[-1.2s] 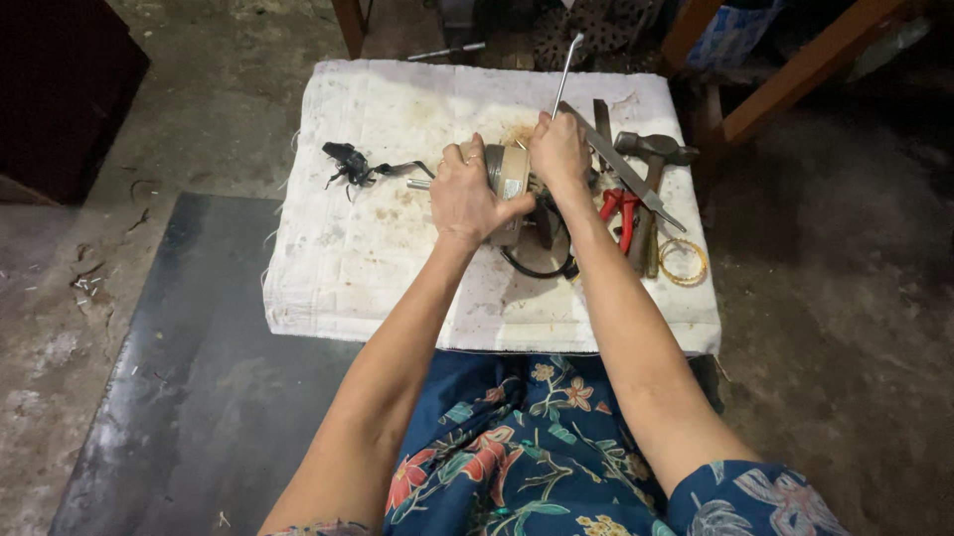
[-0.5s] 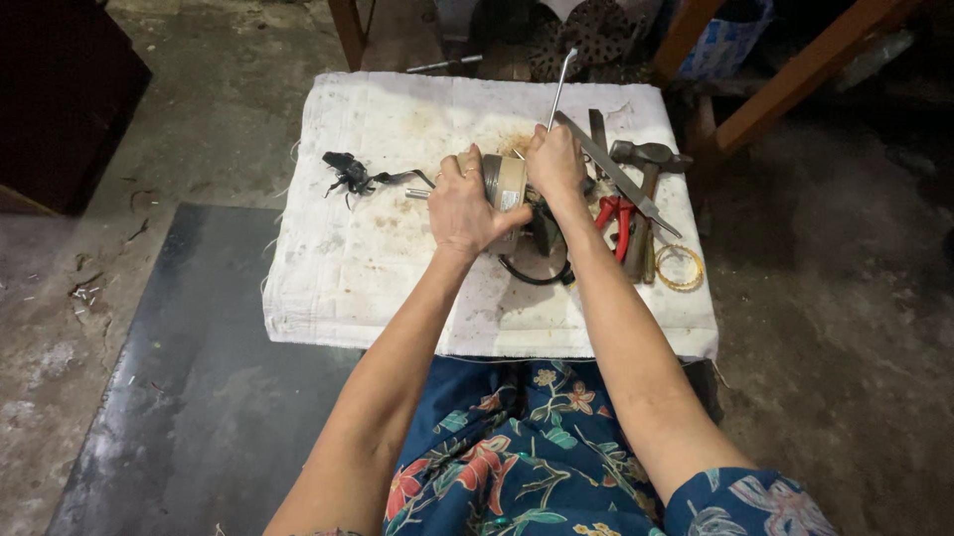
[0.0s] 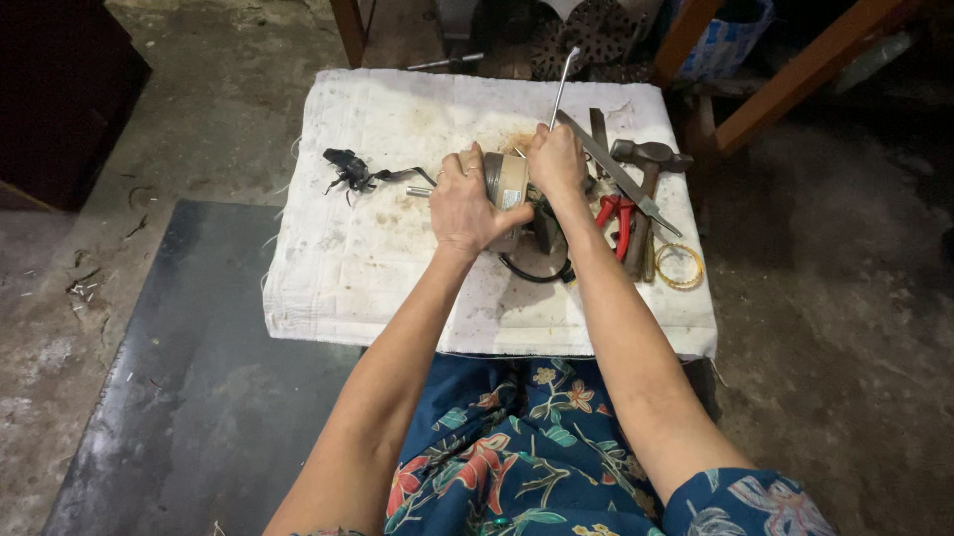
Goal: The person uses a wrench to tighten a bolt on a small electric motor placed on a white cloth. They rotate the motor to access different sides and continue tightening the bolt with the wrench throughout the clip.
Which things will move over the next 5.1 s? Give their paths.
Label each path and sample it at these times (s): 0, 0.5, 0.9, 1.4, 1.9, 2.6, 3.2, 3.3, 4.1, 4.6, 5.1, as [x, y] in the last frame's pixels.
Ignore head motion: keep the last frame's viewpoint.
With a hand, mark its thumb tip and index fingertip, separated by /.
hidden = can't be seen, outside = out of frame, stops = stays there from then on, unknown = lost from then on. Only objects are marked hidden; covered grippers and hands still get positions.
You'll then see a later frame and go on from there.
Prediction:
small beige electric motor: [504, 197] [504, 196] [504, 194] [501, 194] [490, 190] [473, 180] [469, 185] [469, 189] [477, 196] [487, 199] [489, 192]
long silver wrench: [559, 100] [559, 99] [569, 99] [577, 132] [576, 178] [569, 187] stops
left hand: [534, 215]/[467, 145] [530, 214]/[467, 145] [528, 215]/[469, 146] [528, 208]/[465, 146] [501, 170]/[459, 136] [469, 156]/[431, 139] [457, 169]/[427, 138] [458, 179]/[426, 145] [481, 189]/[455, 141] [506, 183]/[472, 146] [501, 169]/[458, 146]
right hand: [538, 127]/[543, 144] [537, 128]/[542, 144] [543, 127]/[546, 152] [561, 150]/[575, 180] [571, 195]/[591, 195] [558, 219]/[565, 207] [552, 206]/[565, 190] [545, 191]/[557, 171] [542, 129]/[543, 115] [548, 150]/[550, 127] [511, 287]/[522, 268]

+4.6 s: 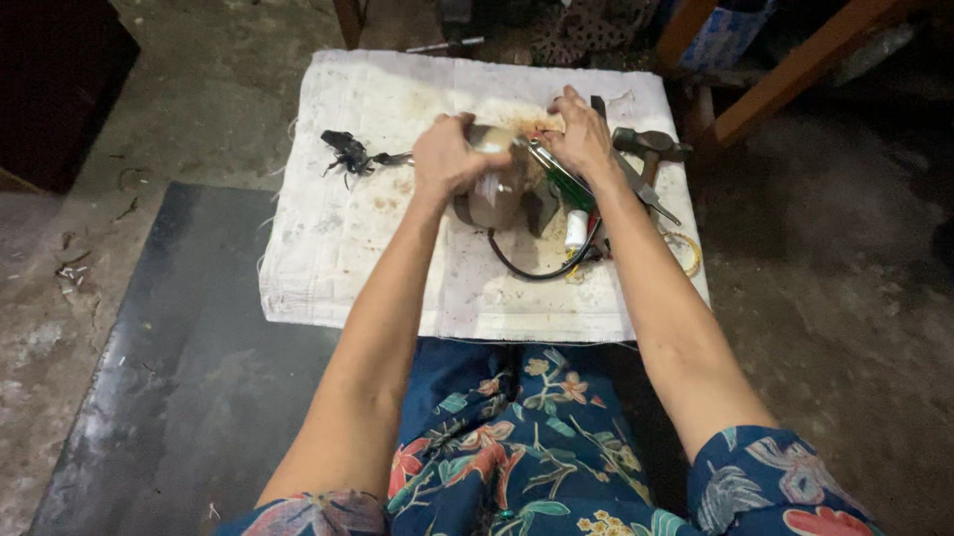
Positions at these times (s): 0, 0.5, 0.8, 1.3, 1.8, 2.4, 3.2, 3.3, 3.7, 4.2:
small beige electric motor: [489, 179] [491, 171] [496, 174] [501, 175] [505, 164] [497, 164] stops
left hand: [508, 161]/[474, 124] [503, 147]/[460, 124] [511, 150]/[464, 135] [543, 160]/[476, 126] [444, 170]/[446, 161] [439, 163]/[436, 168] [435, 166]/[433, 169] [436, 165]/[432, 169] [443, 157]/[438, 157] [443, 150]/[437, 169]
right hand: [550, 131]/[552, 107] [511, 268]/[522, 250] [491, 256]/[495, 250] [503, 257]/[504, 240] [548, 190]/[556, 170] [545, 198]/[554, 168] [545, 199]/[551, 176] [546, 197]/[551, 176] [540, 197]/[548, 175] [664, 140]/[684, 143]

